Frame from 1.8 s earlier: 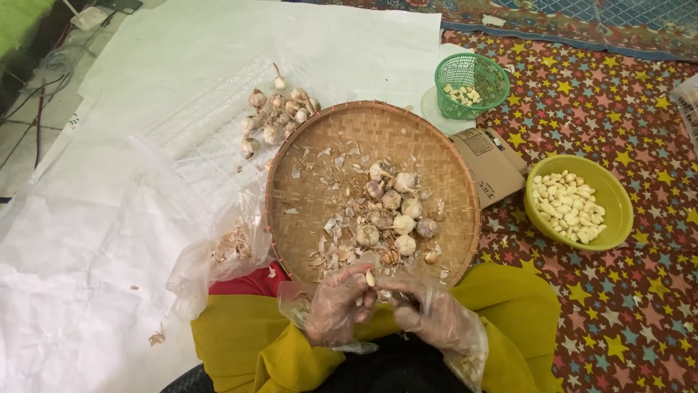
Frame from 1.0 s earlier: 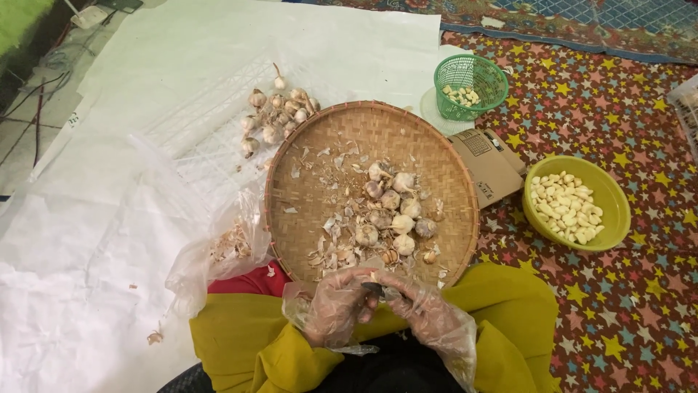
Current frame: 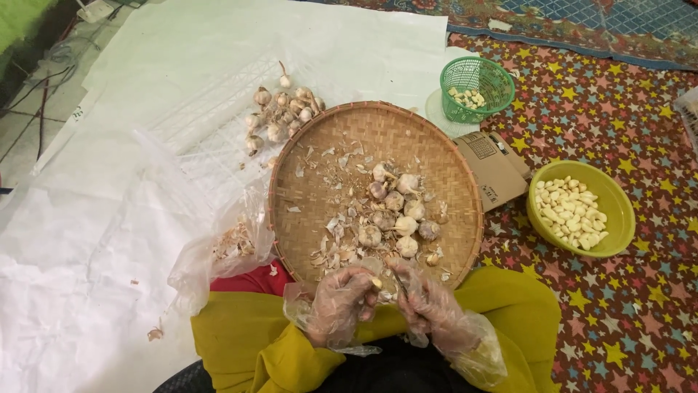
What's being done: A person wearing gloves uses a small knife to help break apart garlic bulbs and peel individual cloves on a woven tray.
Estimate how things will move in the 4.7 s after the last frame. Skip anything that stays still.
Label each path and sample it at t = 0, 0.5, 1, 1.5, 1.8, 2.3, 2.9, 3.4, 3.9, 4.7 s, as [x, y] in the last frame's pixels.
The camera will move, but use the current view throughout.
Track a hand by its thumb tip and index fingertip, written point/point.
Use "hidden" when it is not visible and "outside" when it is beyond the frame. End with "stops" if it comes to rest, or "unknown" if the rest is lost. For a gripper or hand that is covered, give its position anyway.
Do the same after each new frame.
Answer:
small knife: [401, 289] [377, 289] [409, 277] [515, 109] [505, 165] hidden hidden [434, 269] [389, 275] [368, 267]
small pale garlic clove: [376, 283] [379, 283] [440, 178] [499, 76] hidden hidden hidden hidden hidden hidden
left hand: [369, 279]/[374, 278] [372, 291]/[390, 283] [371, 286]/[368, 297] [339, 263]/[347, 262] [335, 253]/[343, 265] [404, 303]/[402, 311] [349, 317]/[364, 280] [355, 284]/[367, 245] [296, 226]/[344, 218] [351, 246]/[361, 229]
right hand: [407, 295]/[392, 268] [390, 303]/[378, 282] [422, 286]/[413, 286] [523, 75]/[507, 84] [513, 143]/[487, 156] [429, 274]/[415, 268] [418, 330]/[416, 325] [450, 270]/[433, 257] [403, 277]/[387, 259] [380, 280]/[363, 250]

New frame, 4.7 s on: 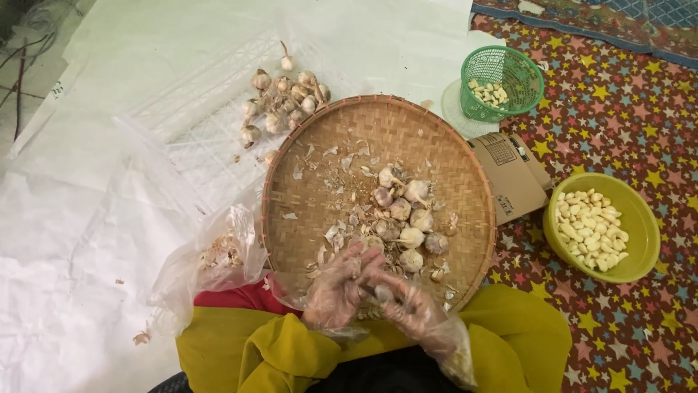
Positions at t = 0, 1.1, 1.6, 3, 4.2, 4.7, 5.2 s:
small knife: [371, 291] [378, 286] [390, 283] [393, 286] [410, 279] [380, 297] [397, 283]
left hand: [353, 264]/[365, 244] [365, 279]/[369, 275] [370, 282]/[373, 279] [377, 298]/[377, 279] [380, 300]/[378, 278] [380, 307]/[381, 286] [382, 304]/[384, 285]
right hand: [382, 308]/[366, 270] [383, 304]/[374, 278] [393, 301]/[383, 274] [396, 304]/[384, 279] [407, 291]/[407, 270] [393, 317]/[381, 285] [404, 298]/[398, 286]

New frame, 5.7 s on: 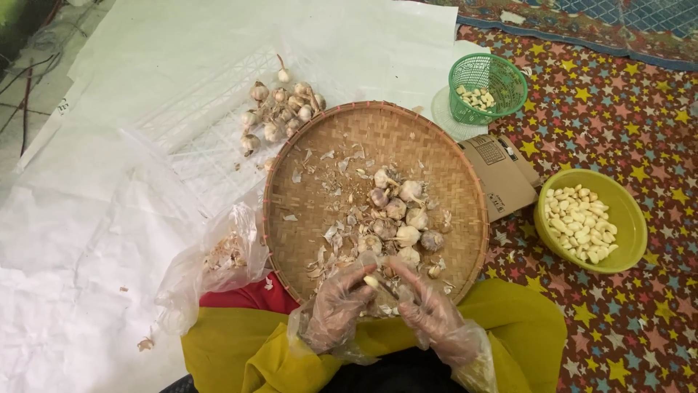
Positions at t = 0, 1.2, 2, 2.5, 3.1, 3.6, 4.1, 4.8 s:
small knife: [388, 289] [394, 285] [617, 215] [415, 270] [411, 257] [402, 264] [403, 272] [406, 284]
partial brownish garlic bulb: [392, 269] [392, 269] [392, 269] [389, 269] [385, 270] [363, 284] [375, 283] [370, 286]
left hand: [370, 295]/[375, 266] [395, 307]/[397, 305] [331, 265]/[332, 256] [338, 269]/[338, 261] [367, 295]/[365, 263] [364, 295]/[359, 271] [379, 297]/[370, 289] [372, 304]/[366, 280]
right hand: [399, 302]/[392, 259] [381, 306]/[380, 279] [589, 205]/[583, 207] [437, 330]/[392, 258] [398, 266]/[395, 256] [389, 280]/[393, 254] [372, 278]/[364, 272] [395, 266]/[383, 279]

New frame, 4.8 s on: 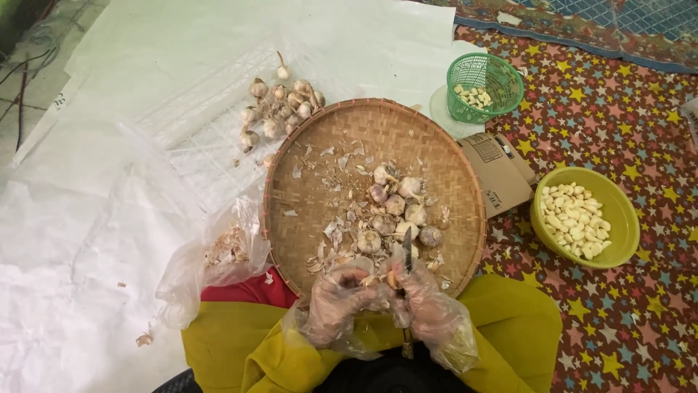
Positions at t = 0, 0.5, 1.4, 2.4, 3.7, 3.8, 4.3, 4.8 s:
small knife: [407, 278] [405, 284] hidden hidden [376, 281] [385, 282] [366, 299] [375, 292]
plump garlic clove: hidden hidden hidden hidden [358, 274] [357, 273] [369, 291] [367, 291]
left hand: [372, 298]/[367, 275] [374, 301]/[372, 285] [363, 280]/[360, 269] [354, 278]/[351, 280] [362, 287]/[365, 269] [361, 286]/[365, 269] [369, 312]/[376, 290] [366, 303]/[385, 293]
right hand: [396, 260]/[384, 274] [374, 286]/[374, 279] [403, 255]/[402, 254] [381, 303]/[368, 274] [386, 293]/[370, 284] [393, 290]/[372, 273] [384, 314]/[364, 281] [379, 309]/[367, 287]

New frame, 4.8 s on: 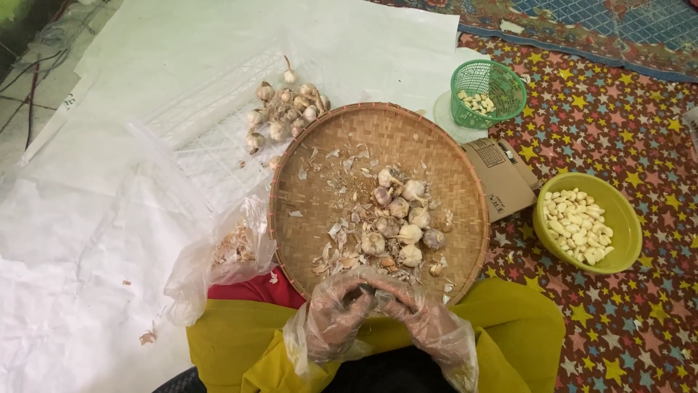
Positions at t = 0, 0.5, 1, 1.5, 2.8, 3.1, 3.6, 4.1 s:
left hand: [371, 300]/[390, 290] [369, 299]/[374, 286] [368, 297]/[370, 273] [368, 290]/[375, 283] [365, 301]/[371, 285] [371, 309]/[379, 289] [372, 306]/[380, 277] [374, 303]/[377, 288]
right hand: [383, 308]/[371, 286] [398, 296]/[379, 271] [396, 300]/[384, 272] [392, 301]/[382, 274] [388, 318]/[376, 287] [386, 315]/[374, 287] [399, 302]/[382, 277] [396, 298]/[385, 277]

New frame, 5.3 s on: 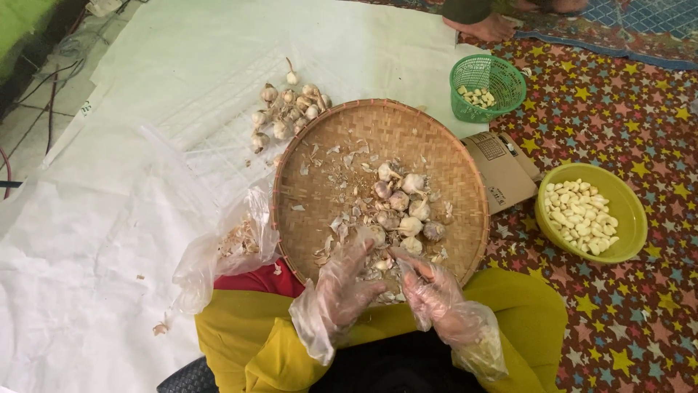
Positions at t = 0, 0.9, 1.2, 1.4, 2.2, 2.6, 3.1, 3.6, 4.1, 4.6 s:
plump garlic clove: hidden [376, 271] [376, 277] [377, 277] [380, 285] [381, 284] [390, 276] [383, 274] [378, 279] [372, 268]
left hand: [381, 294]/[370, 236] [370, 274]/[374, 270] [369, 276]/[374, 270] [370, 274]/[376, 271] [370, 286]/[374, 277] [375, 289]/[374, 276] [384, 287]/[384, 269] [379, 285]/[378, 266] [376, 289]/[369, 262] [366, 266]/[366, 259]
right hand: [405, 278]/[394, 250] [384, 294]/[365, 270] [399, 292]/[388, 268] [393, 297]/[376, 270] [418, 291]/[405, 252] [402, 314]/[391, 275] [403, 316]/[394, 276] [405, 305]/[393, 272] [427, 287]/[422, 259] [445, 257]/[443, 238]

